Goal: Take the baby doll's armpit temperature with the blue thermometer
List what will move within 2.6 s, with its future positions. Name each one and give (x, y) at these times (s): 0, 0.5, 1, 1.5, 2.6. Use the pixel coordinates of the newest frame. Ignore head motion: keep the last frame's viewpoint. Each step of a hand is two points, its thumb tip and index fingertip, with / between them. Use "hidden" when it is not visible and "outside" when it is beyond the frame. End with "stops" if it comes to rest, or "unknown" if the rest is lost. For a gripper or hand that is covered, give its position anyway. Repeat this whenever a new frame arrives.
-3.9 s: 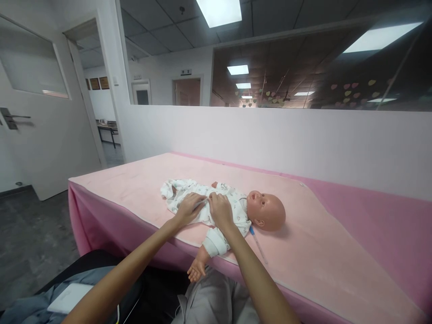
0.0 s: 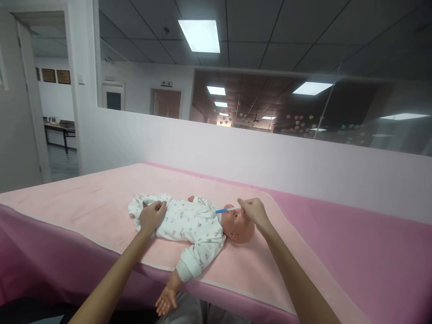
blue and clear thermometer: (230, 210) (233, 252) (216, 215) (210, 214) (209, 215)
left hand: (165, 202)/(163, 210) (180, 204)/(179, 211) (212, 216)/(214, 216) (207, 210)/(209, 212) (207, 209)/(211, 210)
right hand: (240, 199)/(250, 211) (237, 247)/(238, 258) (220, 214)/(218, 221) (209, 216)/(206, 204) (210, 216)/(206, 205)

